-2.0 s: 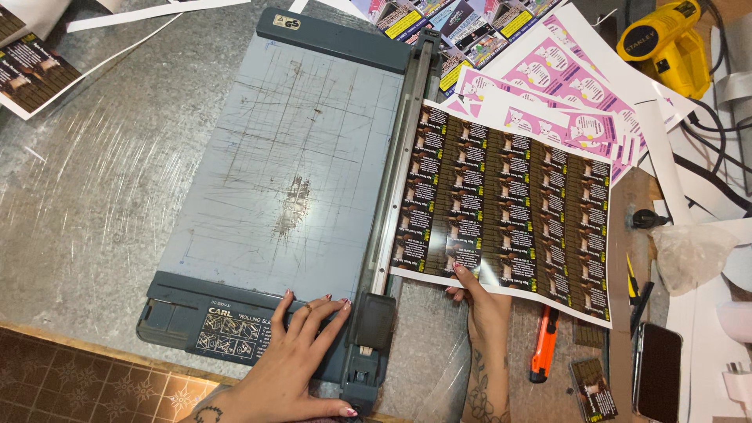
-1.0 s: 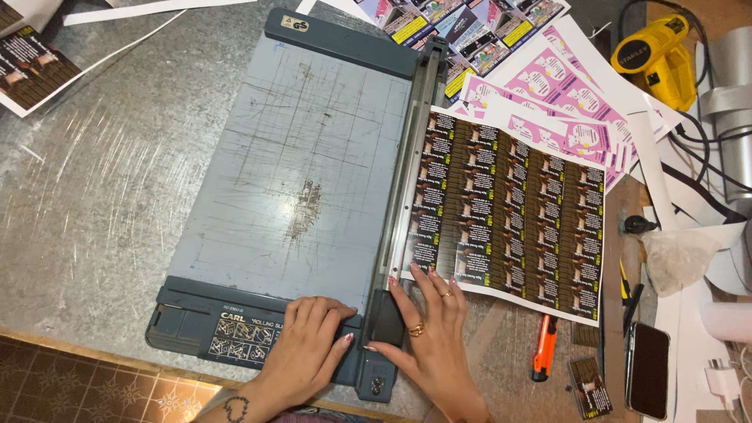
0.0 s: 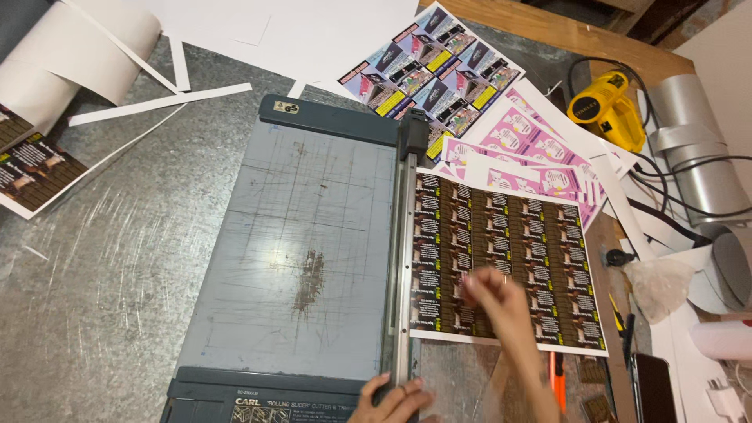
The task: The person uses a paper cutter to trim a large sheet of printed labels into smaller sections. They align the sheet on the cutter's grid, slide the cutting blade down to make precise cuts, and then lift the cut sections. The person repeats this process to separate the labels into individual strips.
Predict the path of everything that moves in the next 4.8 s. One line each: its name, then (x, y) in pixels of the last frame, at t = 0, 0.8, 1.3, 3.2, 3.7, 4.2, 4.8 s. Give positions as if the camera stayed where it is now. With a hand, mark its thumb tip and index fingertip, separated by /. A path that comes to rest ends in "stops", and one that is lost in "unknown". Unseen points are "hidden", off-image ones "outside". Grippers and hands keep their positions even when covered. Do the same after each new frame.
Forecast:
sheet of dark brown printed labels: (503, 261) (501, 263) (539, 273) (47, 243) stops
grey rotary paper cutter: (308, 264) (308, 264) (308, 264) (317, 265) (341, 233) (342, 230) (394, 154)
left hand: (438, 421)/(431, 401) outside (426, 279)/(475, 303) (184, 399)/(200, 376) unknown
right hand: (469, 286)/(464, 295) (492, 316)/(509, 317) (658, 291)/(677, 240) (415, 248)/(439, 260) (417, 178)/(456, 187) (447, 174)/(468, 189) (511, 170)/(540, 175)

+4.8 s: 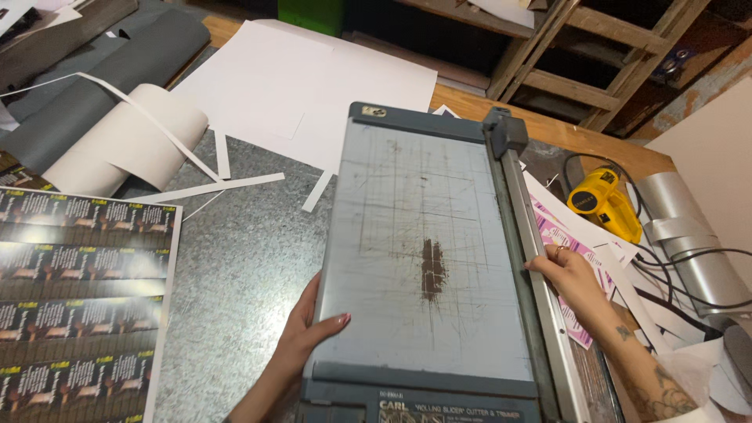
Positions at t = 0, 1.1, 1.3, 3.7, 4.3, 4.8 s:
sheet of dark brown printed labels: (76, 308) hidden hidden (188, 338) (297, 379) (296, 385)
grey rotary paper cutter: (432, 264) (496, 192) (511, 196) (462, 236) stops
left hand: (350, 318)/(343, 273) (424, 188)/(426, 186) (445, 196)/(442, 184) outside outside outside/(171, 418)
right hand: (529, 269)/(557, 275) (628, 298)/(582, 281) (557, 300)/(531, 287) outside outside outside

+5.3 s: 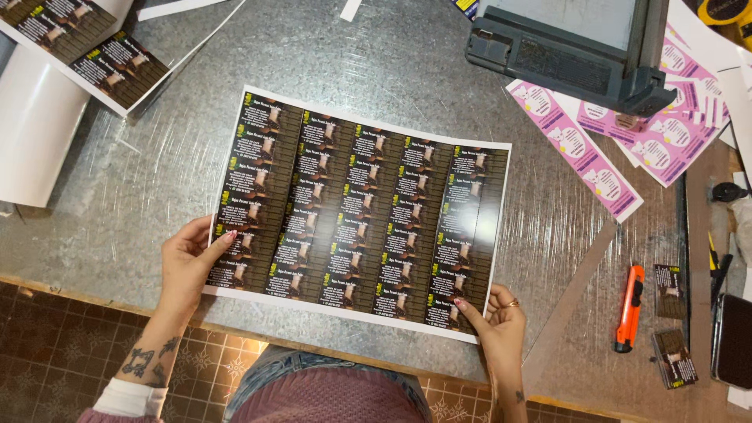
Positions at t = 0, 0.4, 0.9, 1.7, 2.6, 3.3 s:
sheet of dark brown printed labels: (358, 217) (360, 219) (359, 216) (359, 224) (359, 214) (374, 213)
left hand: (233, 242)/(227, 223) (235, 244)/(230, 226) (232, 246)/(227, 229) (228, 239)/(233, 220) (256, 236)/(307, 237) (296, 242)/(349, 241)
right hand: (459, 308)/(473, 292) (460, 307)/(476, 290) (470, 307)/(485, 293) (477, 305)/(493, 288) (481, 303)/(487, 284) (487, 312)/(474, 287)

